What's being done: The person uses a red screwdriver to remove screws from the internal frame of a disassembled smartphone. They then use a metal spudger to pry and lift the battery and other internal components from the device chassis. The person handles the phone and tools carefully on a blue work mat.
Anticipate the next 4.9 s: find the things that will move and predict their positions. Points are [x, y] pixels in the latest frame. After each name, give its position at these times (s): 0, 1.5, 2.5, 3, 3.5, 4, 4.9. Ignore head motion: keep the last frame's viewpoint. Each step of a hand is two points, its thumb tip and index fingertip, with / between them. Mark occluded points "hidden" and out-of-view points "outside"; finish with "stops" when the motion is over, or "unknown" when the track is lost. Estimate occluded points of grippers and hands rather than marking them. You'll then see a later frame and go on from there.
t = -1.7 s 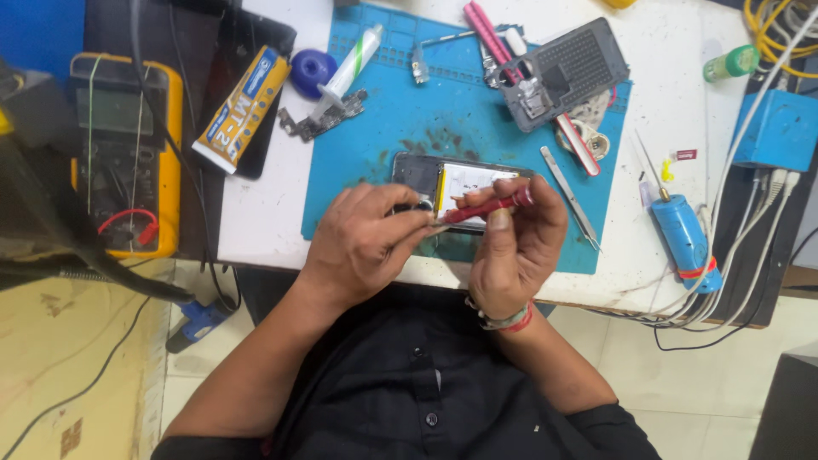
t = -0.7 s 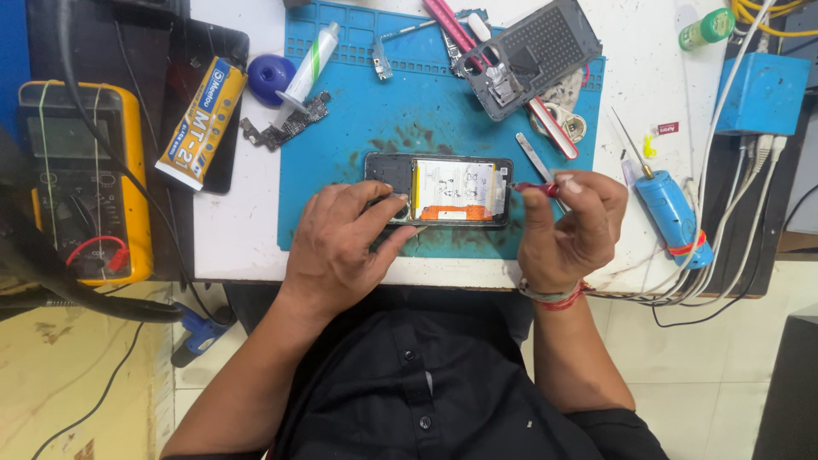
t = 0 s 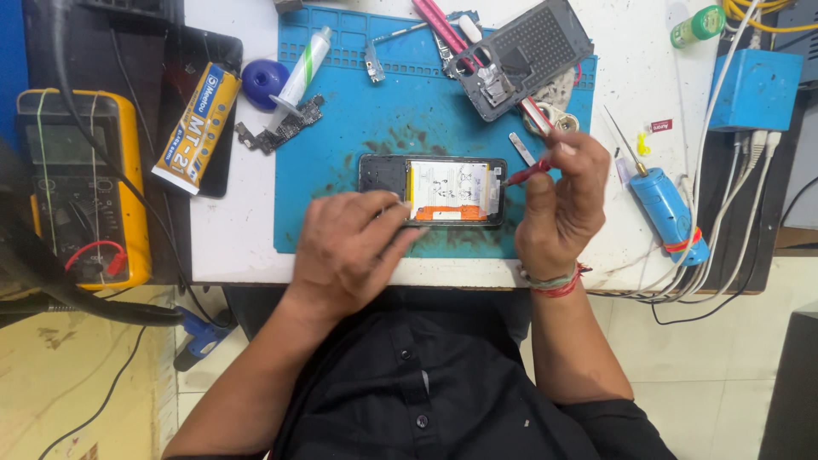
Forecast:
red screwdriver: [536, 167] [534, 164] [540, 216] [530, 219] [526, 224] [531, 217] [529, 213]
left hand: [415, 233]/[405, 208] [474, 237]/[473, 214] [473, 237]/[469, 221] stops
right hand: [539, 178]/[558, 152] [551, 166]/[582, 127] [546, 222]/[590, 203] [538, 220]/[558, 209] [528, 226]/[553, 215] [551, 219]/[558, 207] [541, 214]/[555, 196]

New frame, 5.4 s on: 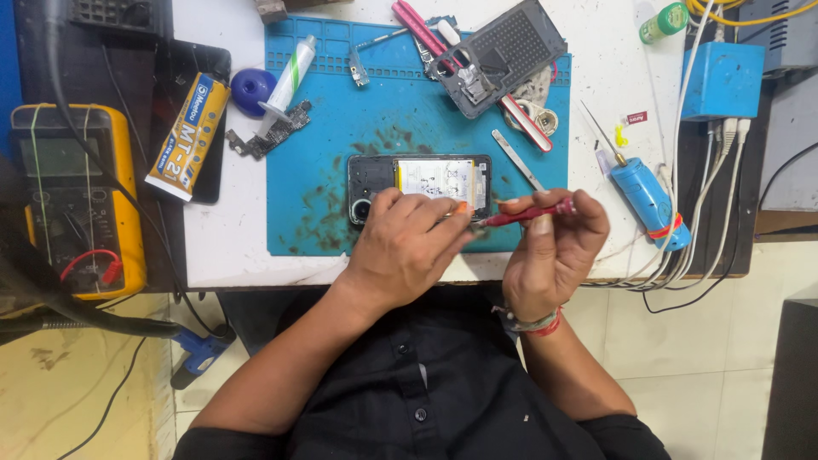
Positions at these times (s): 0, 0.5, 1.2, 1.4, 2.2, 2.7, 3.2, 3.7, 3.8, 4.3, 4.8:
red screwdriver: [527, 213] [525, 209] [501, 224] [490, 225] [505, 215] [502, 215] [504, 213] [504, 214] [503, 215] [542, 205] [533, 215]
left hand: [467, 240]/[466, 213] [467, 239]/[450, 234] [462, 241]/[447, 234] [461, 241]/[446, 234] [472, 263]/[441, 261] [464, 260]/[455, 239] [467, 262]/[452, 250] [469, 262]/[452, 253] [468, 262]/[451, 253] [468, 263]/[455, 250] [473, 245]/[466, 213]
right hand: [542, 221]/[573, 201] [540, 215]/[571, 194] [499, 222]/[516, 221] [490, 227]/[505, 228] [524, 212]/[525, 201] [524, 217]/[521, 206] [528, 215]/[524, 201] [519, 218]/[525, 202] [523, 213]/[527, 200] [561, 208]/[584, 190] [561, 220]/[589, 199]

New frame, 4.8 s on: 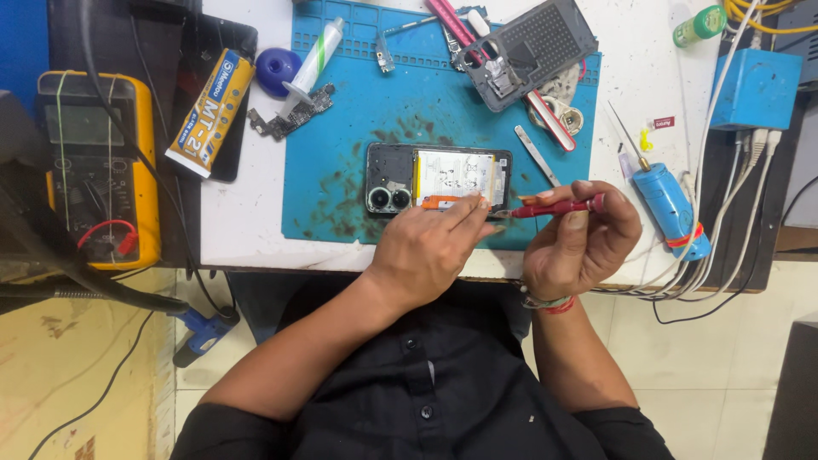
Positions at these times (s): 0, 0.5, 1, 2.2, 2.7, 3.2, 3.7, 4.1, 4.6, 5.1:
opened smartphone: [438, 180] [438, 180] [442, 183] [421, 92] [185, 209] [286, 200] [351, 173] [380, 201] [380, 212] [380, 222]
red screwdriver: [552, 208] [578, 192] [561, 216] [495, 127] [409, 192] [489, 107] [562, 31] [562, 31] hidden hidden
left hand: [488, 235]/[483, 202] [440, 125]/[438, 88] [415, 226]/[396, 133] [360, 176]/[344, 121] [193, 211]/[176, 166] [293, 203]/[301, 171] [371, 181]/[367, 148] [400, 210]/[386, 190] [407, 221]/[395, 204] [387, 224]/[394, 218]
right hand: [580, 215]/[611, 195] [604, 199]/[640, 178] [524, 203]/[556, 166] [457, 104]/[463, 81] [386, 153]/[352, 164] [482, 59]/[456, 70] [455, 171]/[475, 142] [448, 194]/[484, 184] [455, 196]/[481, 187] [453, 202]/[476, 191]

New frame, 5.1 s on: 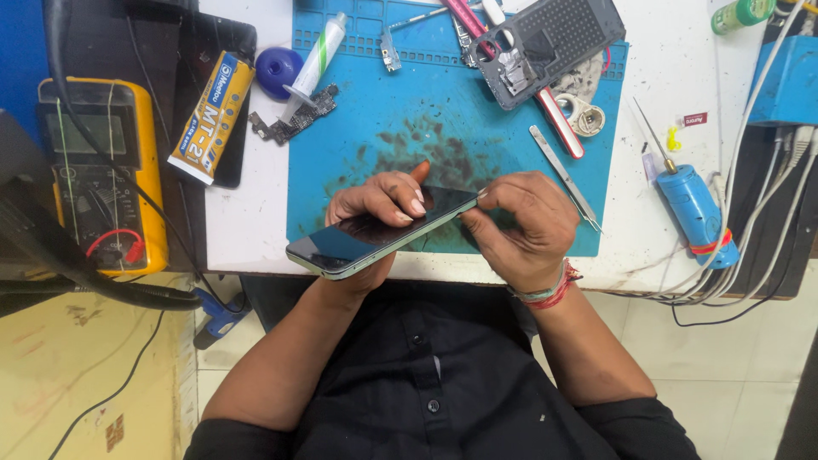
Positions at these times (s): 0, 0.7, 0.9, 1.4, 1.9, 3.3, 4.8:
opened smartphone: [383, 231] [385, 238] [385, 242] [383, 242] [373, 241] [368, 127] [361, 100]
left hand: [390, 239]/[397, 230] [379, 246]/[401, 236] [394, 247]/[406, 237] [420, 243]/[408, 236] [418, 224]/[408, 225] [386, 155]/[382, 123] [386, 128]/[378, 100]
right hand: [461, 209]/[486, 199] [463, 212]/[480, 207] [462, 215]/[475, 213] [451, 229]/[468, 222] [439, 231]/[448, 230] [439, 171]/[458, 175] [438, 163]/[444, 167]

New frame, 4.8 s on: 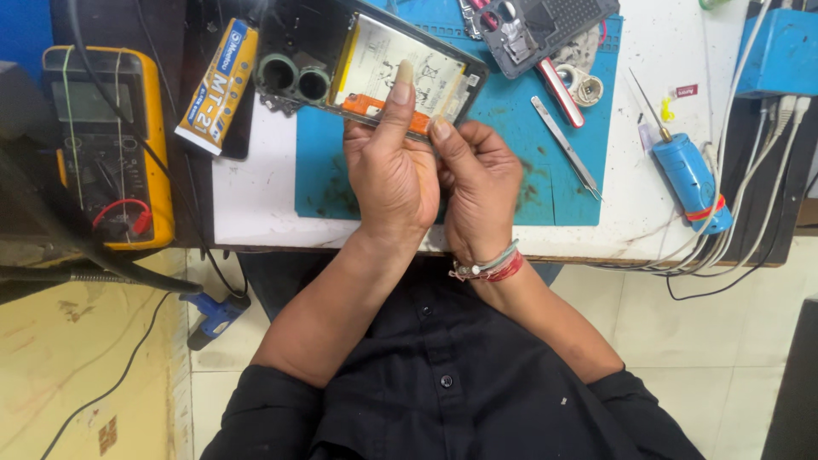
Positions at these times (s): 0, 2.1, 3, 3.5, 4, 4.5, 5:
opened smartphone: [371, 66] [405, 163] stops
red screwdriver: hidden hidden [483, 166] [483, 168] [486, 180] [469, 162] [511, 213]
left hand: [398, 88]/[390, 61] [452, 196]/[456, 169] [458, 205]/[448, 157] stops
right hand: [446, 128]/[451, 133] outside [470, 162]/[472, 154] [475, 159]/[475, 159] [476, 164]/[476, 157] [478, 158]/[466, 137] [510, 223]/[504, 214]

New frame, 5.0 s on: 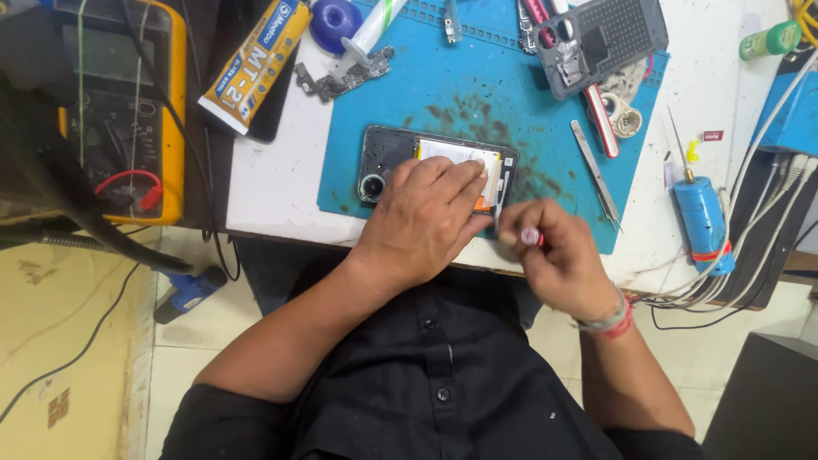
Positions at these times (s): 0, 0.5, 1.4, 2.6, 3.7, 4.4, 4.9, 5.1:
opened smartphone: [438, 172] [438, 172] [438, 172] [438, 172] [438, 172] [439, 181] [447, 185] [443, 188]
red screwdriver: [534, 238] [635, 191] [563, 178] [541, 169] [549, 189] [572, 131] stops
left hand: [485, 224]/[482, 174] [485, 227]/[482, 177] [486, 229]/[485, 176] [485, 228]/[483, 175] [487, 225]/[489, 187] [481, 228]/[494, 140] [493, 215]/[512, 162] [495, 205]/[512, 166]
right hand: [530, 247]/[529, 239] [614, 166]/[623, 162] [559, 183]/[609, 170] [550, 177]/[572, 152] [573, 197]/[625, 172] [565, 143]/[597, 127] [521, 197]/[555, 175] [506, 202]/[545, 189]

